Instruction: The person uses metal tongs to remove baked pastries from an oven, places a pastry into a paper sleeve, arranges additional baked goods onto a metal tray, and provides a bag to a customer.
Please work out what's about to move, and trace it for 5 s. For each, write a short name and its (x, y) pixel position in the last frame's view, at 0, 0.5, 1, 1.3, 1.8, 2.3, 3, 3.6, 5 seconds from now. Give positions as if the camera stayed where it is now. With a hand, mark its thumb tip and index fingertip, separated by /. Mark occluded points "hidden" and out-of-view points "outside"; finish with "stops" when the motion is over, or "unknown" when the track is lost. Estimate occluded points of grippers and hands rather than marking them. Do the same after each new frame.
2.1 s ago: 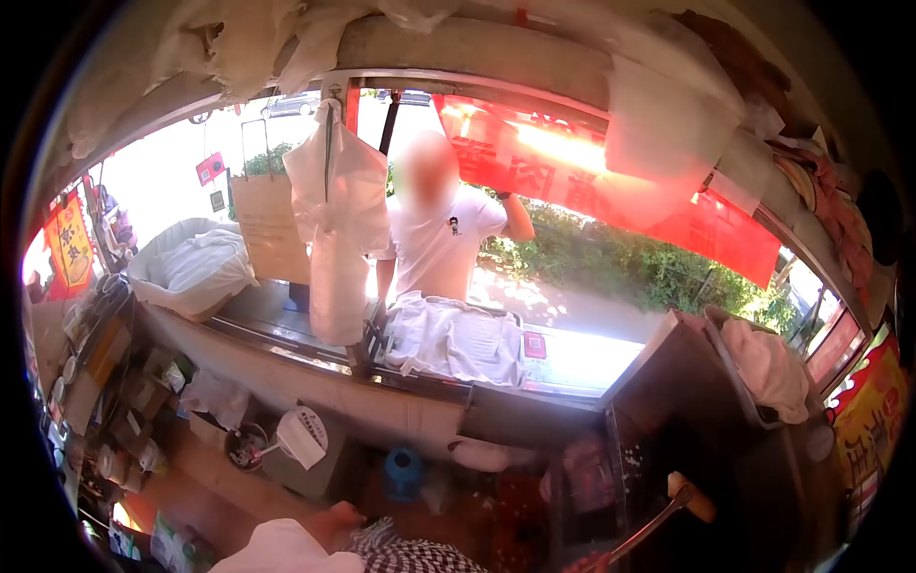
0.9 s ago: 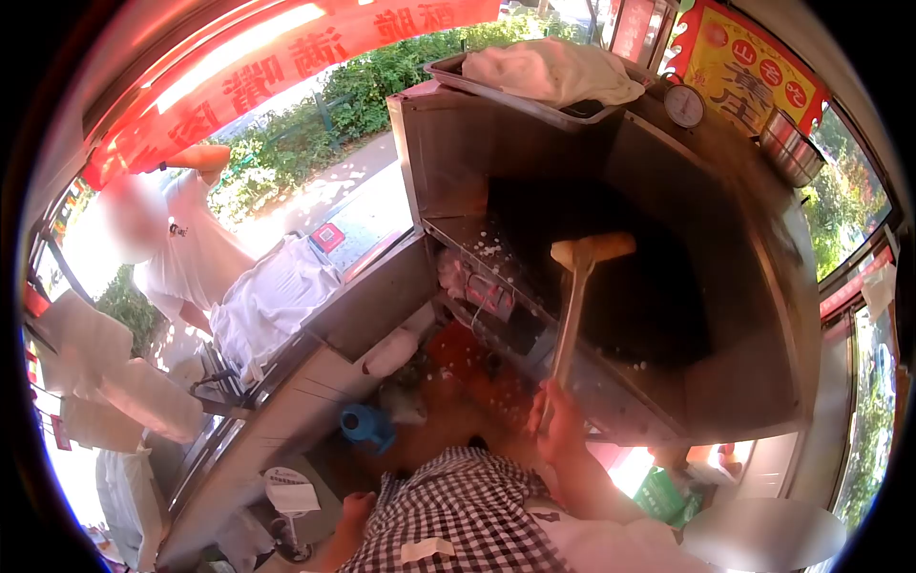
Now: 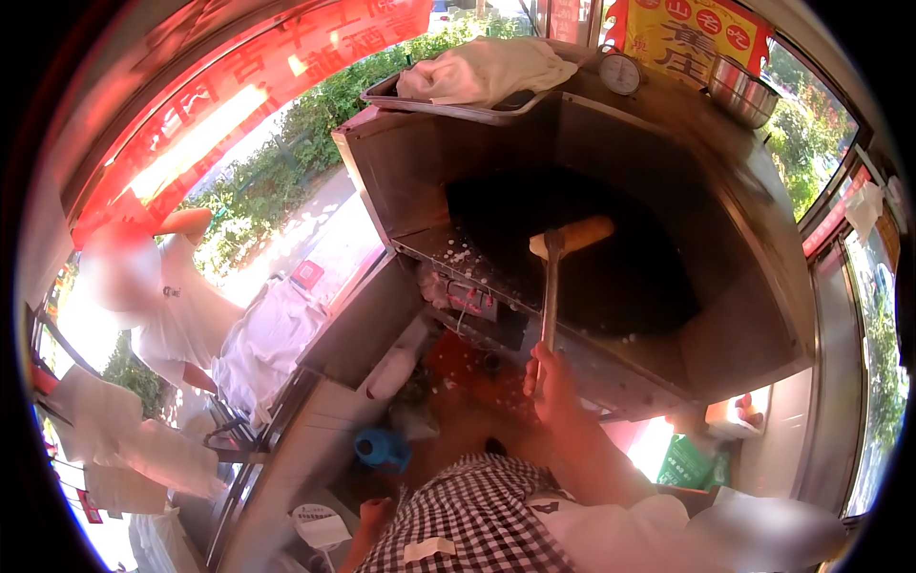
metal tongs: (550, 308) (587, 340) (599, 317) (604, 303) (577, 341) (434, 342) (290, 413) (290, 421) (295, 420)
long golden pastry: (571, 236) (595, 253) (599, 247) (601, 235) (556, 258) (377, 276) (247, 370) stops
left hand: (389, 498)/(392, 503) (386, 500)/(387, 504) (389, 504)/(389, 505) (391, 506)/(390, 509) (393, 509)/(392, 515) (390, 520)/(392, 524) (365, 561)/(371, 564) (323, 537)/(327, 544) (327, 539)/(321, 538)
right hand: (542, 345)/(538, 357) (573, 386)/(569, 390) (597, 353)/(590, 364) (605, 328)/(598, 339) (582, 374)/(572, 380) (460, 387)/(457, 394) (316, 426)/(318, 435) (309, 442)/(313, 449) (316, 447)/(322, 449)

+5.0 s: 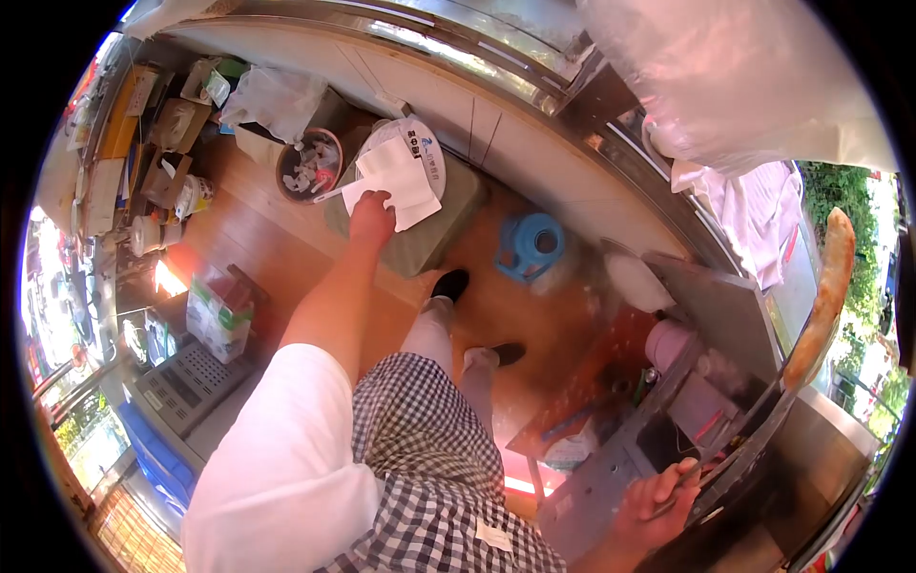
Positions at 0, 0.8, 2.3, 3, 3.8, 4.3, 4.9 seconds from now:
metal tongs: (744, 437) (731, 431) (687, 339) (622, 327) (582, 318) (569, 372) (625, 484)
long golden pastry: (824, 301) (812, 290) (754, 222) stops
white paper sleeve: (396, 186) (396, 182) (400, 185) (400, 188) (398, 194) (374, 188) (439, 232)
left hand: (391, 211)/(388, 197) (403, 199)/(401, 184) (404, 190)/(405, 178) (402, 193)/(400, 185) (403, 205)/(404, 197) (352, 165)/(347, 159) (417, 300)/(426, 296)
right hand: (701, 488)/(687, 466) (683, 477)/(668, 454) (653, 425)/(631, 402) (593, 422)/(574, 404) (565, 416)/(551, 404) (550, 483)/(550, 465) outside/(615, 551)

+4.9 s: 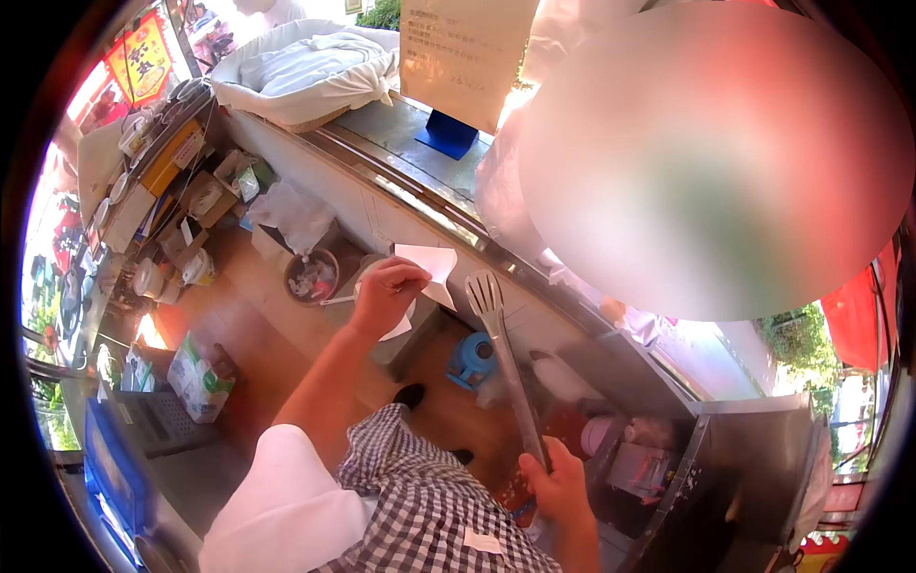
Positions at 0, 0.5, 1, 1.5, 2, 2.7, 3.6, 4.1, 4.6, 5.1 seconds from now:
metal tongs: (511, 372) (534, 395) (557, 417) (557, 428) (539, 426) (535, 413) (591, 425) (671, 367) (656, 320) (656, 317)
white paper sleeve: (428, 271) (487, 284) (547, 338) (559, 352) (542, 355) (543, 338) (544, 297) (544, 316) (520, 333) (545, 331)
left hand: (421, 284)/(426, 278) (470, 301)/(482, 296) (522, 363)/(538, 364) (534, 381)/(554, 379) (519, 380)/(536, 383) (523, 361)/(539, 358) (526, 302)/(534, 303) (523, 319)/(528, 314) (504, 341)/(503, 336) (530, 336)/(528, 331)
right hand: (525, 458)/(531, 448) (552, 472)/(559, 461) (557, 455)/(566, 449) (554, 458)/(560, 453) (539, 461)/(542, 459) (527, 454)/(537, 455) (574, 498)/(570, 498) (672, 399)/(667, 410) (674, 354)/(667, 367) (674, 352)/(667, 362)

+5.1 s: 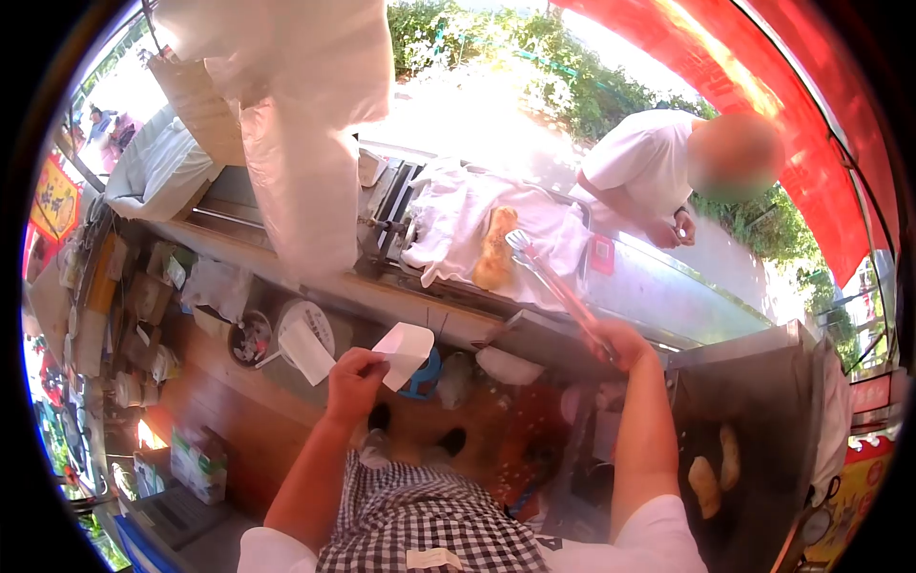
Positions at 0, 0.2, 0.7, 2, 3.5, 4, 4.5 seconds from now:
metal tongs: (555, 286) (543, 275) (540, 273) (572, 316) (570, 292) (575, 299) (577, 288)
long golden pastry: (495, 249) (495, 249) (495, 249) (543, 251) (559, 209) stops
white paper sleeve: (402, 354) (399, 352) (389, 347) (460, 294) (488, 273) (508, 259) (516, 247)
left hand: (384, 366)/(381, 360) (383, 364)/(379, 360) (377, 364)/(372, 359) (457, 297)/(455, 293) (496, 255)/(497, 252) (514, 241)/(514, 237) (519, 231)/(520, 227)
right hand: (590, 322)/(587, 335) (578, 311)/(577, 325) (571, 314)/(572, 325) (589, 361)/(573, 369) (573, 372)/(573, 372) (566, 379)/(572, 372) (571, 363)/(568, 366)

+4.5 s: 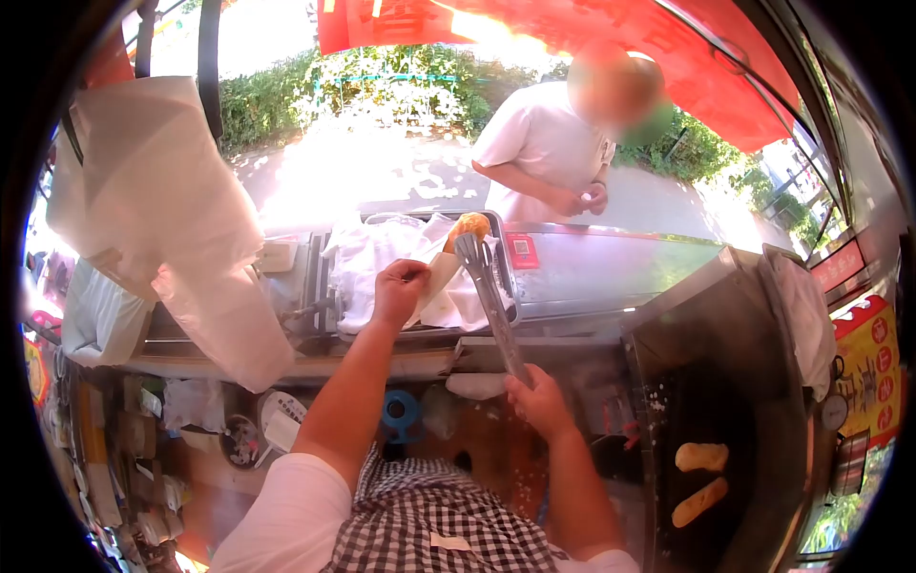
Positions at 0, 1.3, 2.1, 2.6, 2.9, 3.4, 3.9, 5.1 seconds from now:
metal tongs: (494, 309) (549, 330) (557, 366) (548, 427) (559, 443) (558, 422) (572, 426) (569, 482)
long golden pastry: (461, 241) (488, 253) stops
white paper sleeve: (435, 282) (457, 251) stops
left hand: (427, 274)/(427, 270) (449, 260)/(447, 242) (412, 373)/(409, 360) (487, 283)/(484, 272) (495, 280)/(490, 272) (495, 291)/(491, 271) (493, 289)/(494, 266) outside
right hand: (512, 378)/(512, 380) (549, 416)/(547, 424) (556, 449)/(553, 458) (523, 486)/(522, 491) (527, 500)/(524, 505) (532, 484)/(530, 484) (544, 491)/(541, 495) (521, 539)/(509, 541)

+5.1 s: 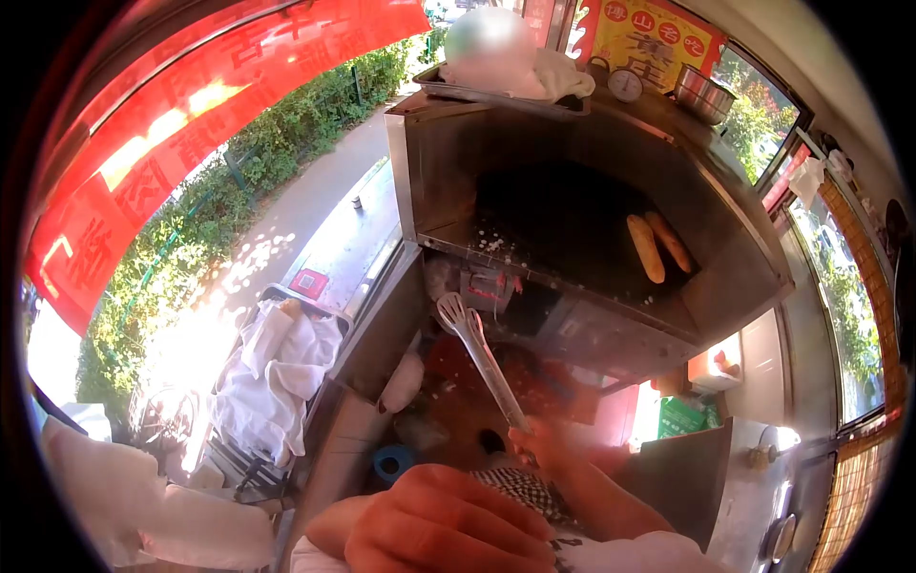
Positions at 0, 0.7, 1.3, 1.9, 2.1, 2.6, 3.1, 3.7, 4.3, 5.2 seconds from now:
metal tongs: (484, 361) (658, 316) (684, 306) (669, 296) (667, 287) (673, 285) (668, 288) (669, 299) (662, 304) (672, 288)
long golden pastry: (646, 248) (646, 248) (663, 243) (655, 240) (656, 238) (661, 239) (659, 240) (665, 240) (669, 238) (673, 239)
left hand: (534, 568)/(500, 567) (596, 397)/(586, 382) (448, 447)/(444, 445) (433, 495)/(426, 496) (430, 493)/(424, 495) (443, 506)/(437, 512) (436, 496)/(431, 498) (428, 496)/(424, 497) (433, 497)/(429, 497) (436, 506)/(430, 503)
right hand: (512, 429)/(514, 439) (650, 367)/(643, 376) (681, 329)/(675, 337) (667, 327)/(661, 334) (665, 312)/(659, 317) (683, 327)/(672, 328) (678, 322)/(662, 325) (669, 333)/(660, 341) (663, 343)/(655, 352) (674, 315)/(666, 322)

